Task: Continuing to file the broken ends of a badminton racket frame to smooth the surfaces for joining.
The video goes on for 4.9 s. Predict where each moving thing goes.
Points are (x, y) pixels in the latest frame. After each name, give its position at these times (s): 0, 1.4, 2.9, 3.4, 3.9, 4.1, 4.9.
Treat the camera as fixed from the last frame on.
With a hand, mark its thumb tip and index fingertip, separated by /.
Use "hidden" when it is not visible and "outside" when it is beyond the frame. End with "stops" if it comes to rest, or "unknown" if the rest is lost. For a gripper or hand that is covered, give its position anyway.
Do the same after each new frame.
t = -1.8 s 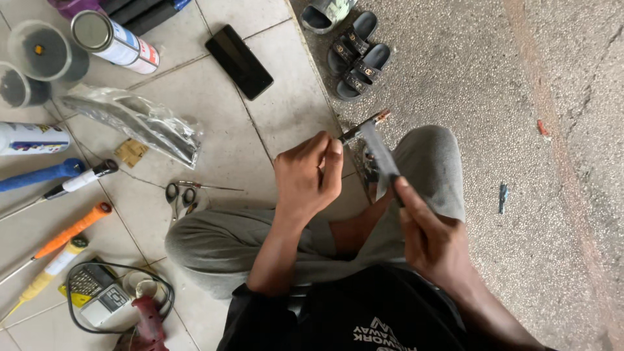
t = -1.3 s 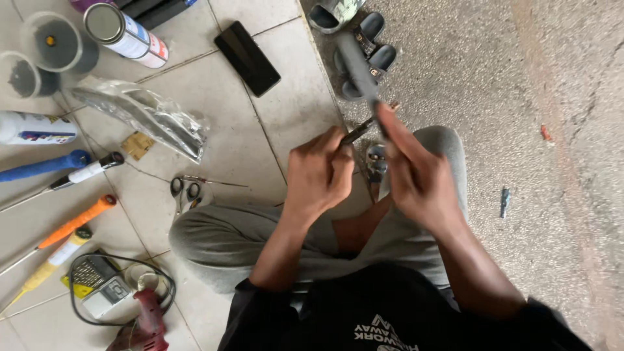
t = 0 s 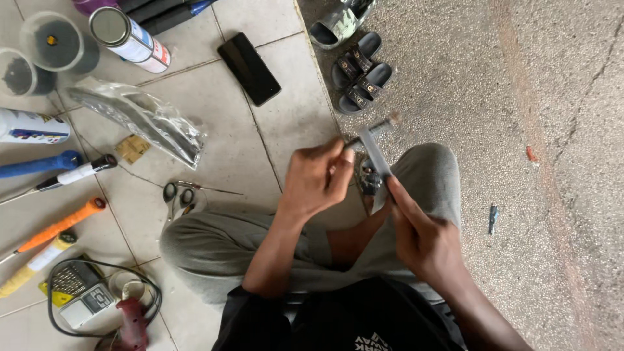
flat metal file: (382, 168) (397, 174) (424, 101) (423, 101) (414, 160) (394, 184) (378, 164)
black and orange unstrung badminton racket: (363, 137) (360, 135) (371, 150) (371, 151) (364, 141) (363, 140) (367, 136)
left hand: (347, 155)/(340, 172) (349, 151)/(333, 169) (361, 173)/(347, 188) (363, 168)/(342, 191) (358, 161)/(348, 182) stops
right hand: (396, 212)/(388, 180) (415, 227)/(411, 196) (406, 149)/(406, 128) (402, 149)/(404, 130) (433, 216)/(429, 178) (419, 234)/(410, 205) (410, 215)/(394, 184)

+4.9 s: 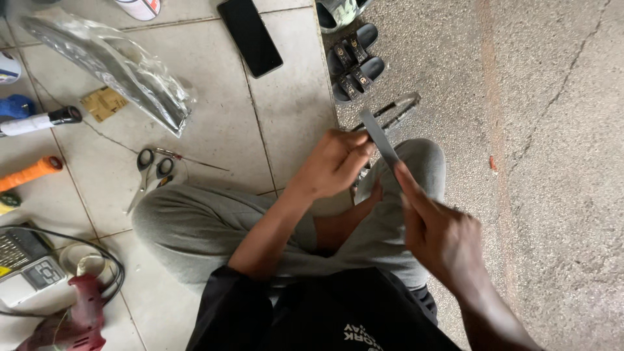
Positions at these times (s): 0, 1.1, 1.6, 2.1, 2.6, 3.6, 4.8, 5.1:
flat metal file: (385, 149) (395, 159) (408, 88) (407, 57) (377, 61) (425, 36) (420, 116) (367, 127)
black and orange unstrung badminton racket: (382, 119) (371, 123) (369, 125) (341, 112) (310, 100) (376, 104) (361, 94) (354, 84)
left hand: (370, 145)/(354, 166) (350, 140)/(331, 156) (352, 133)/(341, 159) (267, 163)/(284, 96) (336, 288)/(414, 232) (353, 133)/(344, 143) (355, 113)/(338, 110) (344, 113)/(325, 124)
right hand: (410, 203)/(400, 170) (413, 222)/(411, 187) (418, 147)/(423, 104) (398, 92)/(397, 107) (368, 78)/(377, 99) (413, 64)/(413, 86) (425, 182)/(425, 141) (387, 175)/(379, 143)

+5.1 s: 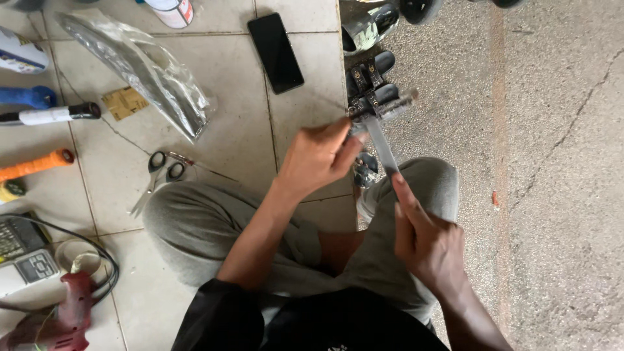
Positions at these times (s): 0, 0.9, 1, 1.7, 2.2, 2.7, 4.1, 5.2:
flat metal file: (386, 158) (371, 144) (355, 118) (363, 123) (403, 175) (363, 91) (369, 154) (400, 129)
black and orange unstrung badminton racket: (378, 115) (369, 123) (369, 127) (368, 131) (361, 126) (362, 142) (363, 135) (358, 140)
left hand: (366, 142)/(345, 150) (355, 147)/(351, 148) (360, 148)/(355, 153) (355, 153)/(339, 164) (349, 148)/(347, 152) (353, 156)/(349, 174) (347, 149)/(352, 151) (349, 153)/(358, 146)
right hand: (401, 208)/(397, 176) (388, 195)/(373, 165) (379, 172)/(363, 142) (380, 177)/(373, 144) (410, 234)/(415, 203) (386, 157)/(369, 116) (378, 201)/(366, 167) (415, 199)/(403, 161)

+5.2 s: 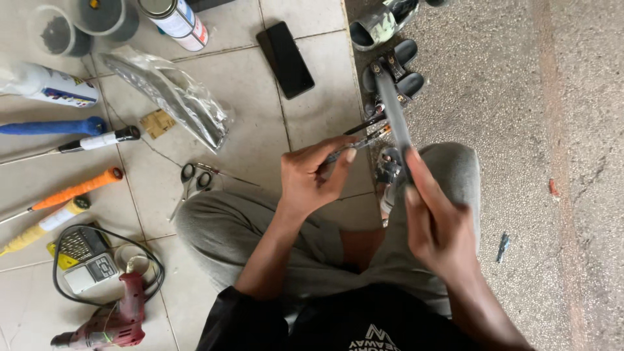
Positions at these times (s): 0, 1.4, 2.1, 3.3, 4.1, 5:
flat metal file: (398, 122) (347, 106) (341, 108) (374, 179) (365, 159) (352, 121)
left hand: (349, 151)/(357, 144) (341, 154)/(357, 157) (349, 153)/(357, 156) (355, 162)/(352, 163) (358, 165)/(355, 169) (351, 163)/(353, 169)
right hand: (420, 193)/(403, 155) (370, 163)/(355, 126) (367, 166)/(350, 133) (393, 231)/(387, 197) (382, 214)/(378, 176) (381, 178)/(362, 146)

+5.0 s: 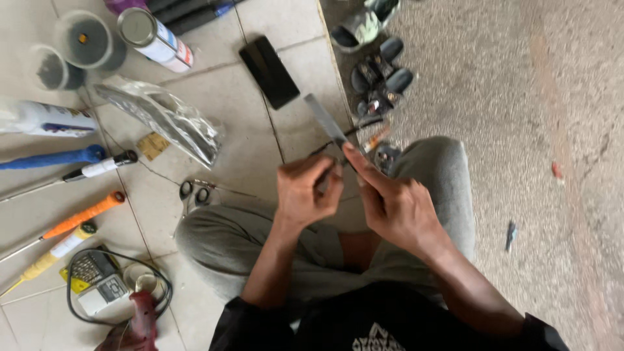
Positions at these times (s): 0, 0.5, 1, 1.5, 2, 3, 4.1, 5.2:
flat metal file: (331, 128) (365, 171) (404, 148) (337, 111) (380, 166) (352, 111) (433, 149) (358, 109)
black and orange unstrung badminton racket: (347, 144) (351, 148) (354, 144) (362, 140) (352, 138) (365, 128) (372, 135) (380, 125)
left hand: (335, 168)/(338, 174) (346, 171)/(342, 185) (346, 160)/(342, 169) (343, 162)/(343, 176) (352, 158)/(335, 178) (362, 148)/(357, 169) (366, 155)/(367, 171) (378, 154)/(373, 168)
right hand: (365, 181)/(343, 152) (388, 223)/(379, 188) (424, 216)/(422, 175) (370, 166)/(346, 135) (408, 221)/(395, 187) (386, 168)/(362, 139) (459, 223)/(453, 183) (394, 166)/(377, 135)

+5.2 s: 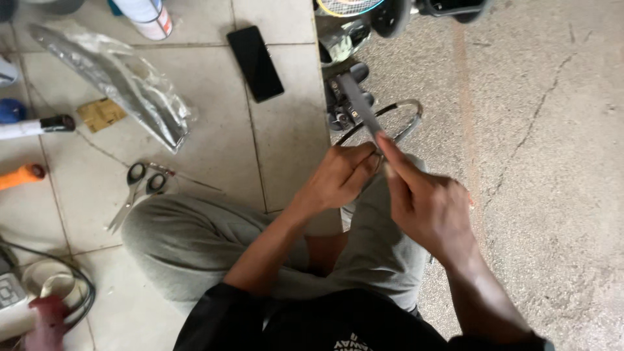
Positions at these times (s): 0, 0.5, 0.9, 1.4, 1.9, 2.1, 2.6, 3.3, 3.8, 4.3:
flat metal file: (366, 112) (387, 148) (428, 164) (365, 120) (391, 169) (371, 113) (387, 164) (388, 150) (395, 179) (411, 160)
black and orange unstrung badminton racket: (378, 132) (386, 142) (383, 147) (378, 145) (373, 141) (378, 148) (374, 142) (377, 151) (364, 142) (359, 144)
left hand: (373, 157)/(365, 171) (386, 182)/(388, 186) (389, 178)/(382, 190) (380, 164)/(365, 186) (370, 166)/(353, 187) (379, 174)/(363, 192) (371, 166)/(349, 188) (369, 176)/(347, 198) (349, 167)/(327, 186) (341, 164)/(316, 183)
right hand: (390, 170)/(381, 139) (411, 203)/(401, 172) (443, 229)/(446, 195) (395, 171)/(375, 140) (415, 226)/(407, 194) (398, 167)/(385, 131) (413, 222)/(403, 191) (411, 205)/(402, 170) (416, 235)/(411, 201) (432, 227)/(431, 191)

